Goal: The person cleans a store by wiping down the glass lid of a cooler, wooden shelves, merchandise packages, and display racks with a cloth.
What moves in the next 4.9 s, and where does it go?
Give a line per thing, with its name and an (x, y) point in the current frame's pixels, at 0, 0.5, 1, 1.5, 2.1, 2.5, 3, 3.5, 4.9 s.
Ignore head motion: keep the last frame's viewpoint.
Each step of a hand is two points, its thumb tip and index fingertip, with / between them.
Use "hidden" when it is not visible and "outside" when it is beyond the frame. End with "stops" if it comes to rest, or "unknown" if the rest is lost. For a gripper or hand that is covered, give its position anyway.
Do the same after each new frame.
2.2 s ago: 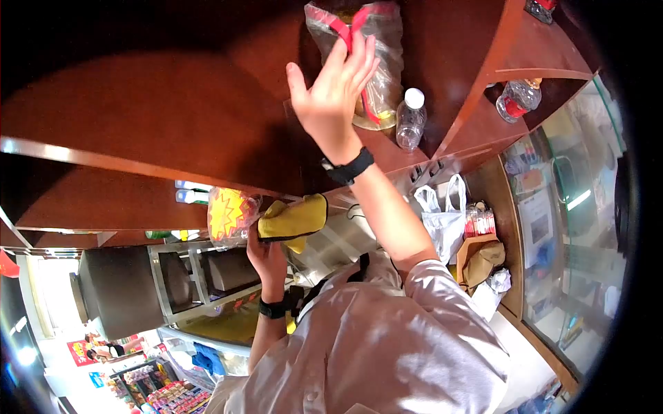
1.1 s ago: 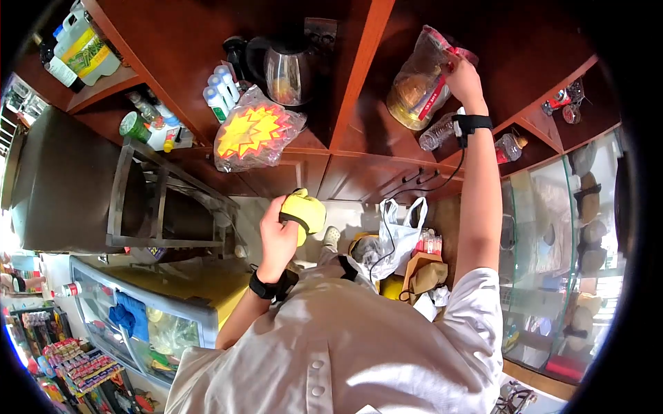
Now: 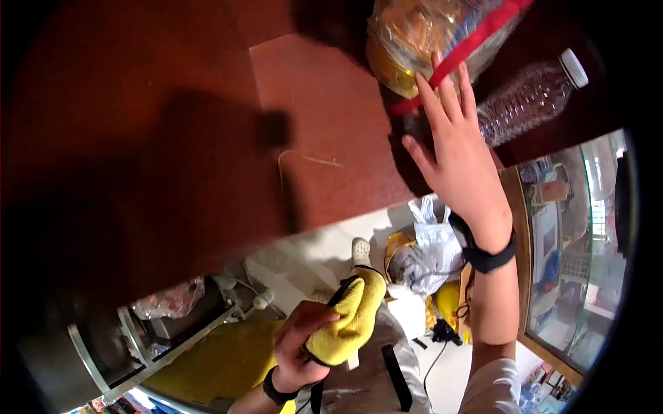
yellow cloth with black trim: (347, 316) (390, 279) (425, 138) (467, 142) (583, 148) outside (299, 383) (216, 403) outside
clear plastic bag with red ribbon and gold item: (435, 36) (457, 13) outside outside outside stops
left hand: (340, 339)/(333, 314) (396, 307)/(389, 257) (504, 147)/(497, 113) (493, 140)/(483, 105) (574, 124)/(567, 55) outside/(392, 411) outside/(257, 389) (201, 412)/(207, 402) outside
right hand: (417, 135)/(425, 78) (416, 150)/(425, 90) (422, 157)/(429, 107) (419, 162)/(433, 118) (407, 157)/(414, 118) (384, 282)/(367, 243) (335, 348)/(313, 337) (235, 406)/(203, 381) outside

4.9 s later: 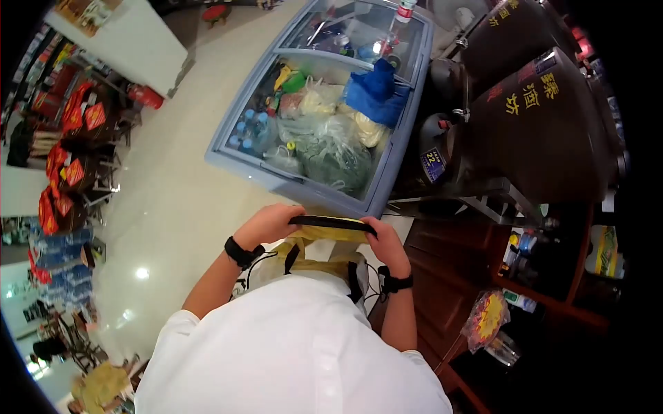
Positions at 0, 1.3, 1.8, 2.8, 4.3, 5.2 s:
yellow cloth with black trim: (331, 229) (272, 86) (282, 66) (250, 143) (327, 134) (318, 158)
left hand: (299, 224)/(303, 215) (267, 101)/(263, 87) (281, 75)/(278, 65) (246, 159)/(243, 135) (317, 148)/(321, 118) (312, 174)/(310, 145)
right hand: (367, 232)/(363, 219) (265, 100)/(272, 84) (280, 76)/(286, 63) (244, 161)/(256, 137) (319, 161)/(346, 137) (320, 183)/(339, 158)

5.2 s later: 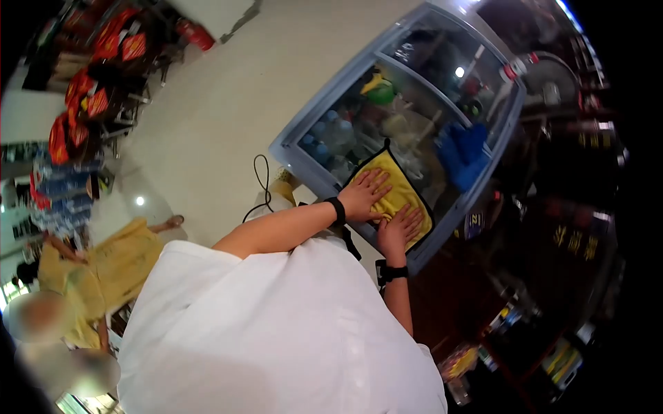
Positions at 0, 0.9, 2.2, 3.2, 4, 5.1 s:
yellow cloth with black trim: (392, 197) (326, 166) outside outside hidden hidden
left hand: (383, 213)/(390, 183) (301, 158)/(300, 155) outside outside unknown
right hand: (383, 218)/(409, 203) (306, 169)/(319, 156) outside outside unknown

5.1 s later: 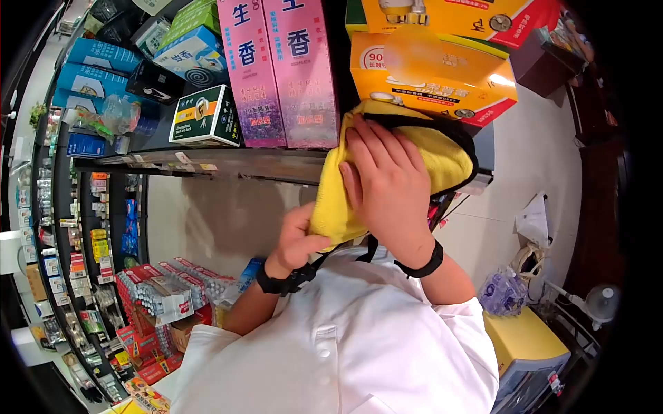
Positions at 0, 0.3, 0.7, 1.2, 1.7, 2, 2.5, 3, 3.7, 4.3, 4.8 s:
yellow cloth with black trim: (392, 166) (442, 166) (387, 177) (371, 188) (216, 185) (186, 192) (166, 183) (164, 164) (121, 196) (131, 189) (127, 181)
left hand: (325, 240)/(340, 207) (396, 239)/(398, 220) (358, 233)/(355, 222) (333, 241)/(328, 236) (228, 229)/(228, 223) (194, 233)/(194, 225) (179, 222)/(178, 213) (160, 189)/(164, 184) (118, 216)/(119, 212) (108, 190)/(110, 189) (101, 210)/(102, 205)
right hand: (352, 164)/(355, 131) (411, 166)/(420, 139) (381, 169)/(384, 136) (348, 193)/(375, 158) (222, 186)/(210, 162) (195, 186)/(183, 164) (166, 180)/(155, 162) (157, 178)/(153, 159) (119, 194)/(131, 177) (145, 198)/(154, 186) (144, 189)/(157, 177)

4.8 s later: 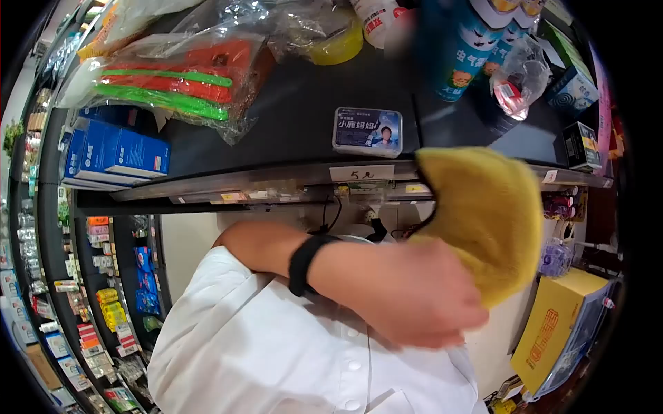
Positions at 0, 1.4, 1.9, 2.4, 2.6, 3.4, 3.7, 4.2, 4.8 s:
yellow cloth with black trim: (482, 219) (291, 134) (293, 122) (367, 121) (360, 124) (411, 168) (402, 169) (265, 258) (132, 271)
small plastic box with blue label: (367, 131) (222, 144) (221, 141) (222, 137) (226, 137) (303, 122) (323, 98) (305, 105) (305, 105)
left hand: (447, 320)/(459, 302) (222, 164)/(194, 134) (222, 158)/(194, 133) (225, 155)/(197, 132) (229, 155)/(201, 132) (294, 142)/(272, 110) (323, 123)/(288, 81) (246, 280)/(213, 222) (149, 275)/(138, 261)
right hand: (461, 232)/(460, 206) (267, 145)/(276, 97) (266, 131)/(279, 83) (341, 113)/(365, 68) (340, 149)/(350, 98) (444, 141)/(441, 151) (415, 155)/(437, 134) (260, 256)/(265, 215) (132, 277)/(118, 259)

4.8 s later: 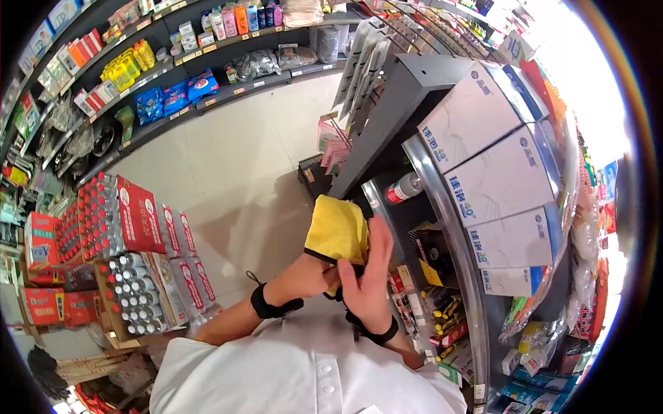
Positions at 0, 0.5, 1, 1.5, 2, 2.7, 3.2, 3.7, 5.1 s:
yellow cloth with black trim: (337, 233) (370, 102) (260, 64) (216, 36) (233, 8) outside outside outside (416, 19)
left hand: (347, 272)/(361, 243) (363, 132)/(374, 114) (260, 71)/(264, 70) (194, 42)/(194, 41) (220, 6)/(219, 3) outside outside outside (412, 7)/(415, 10)
right hand: (349, 260)/(373, 221) (342, 133)/(356, 111) (264, 70)/(274, 53) (249, 31)/(246, 26) (252, 11)/(256, 11) outside outside outside (424, 30)/(426, 30)

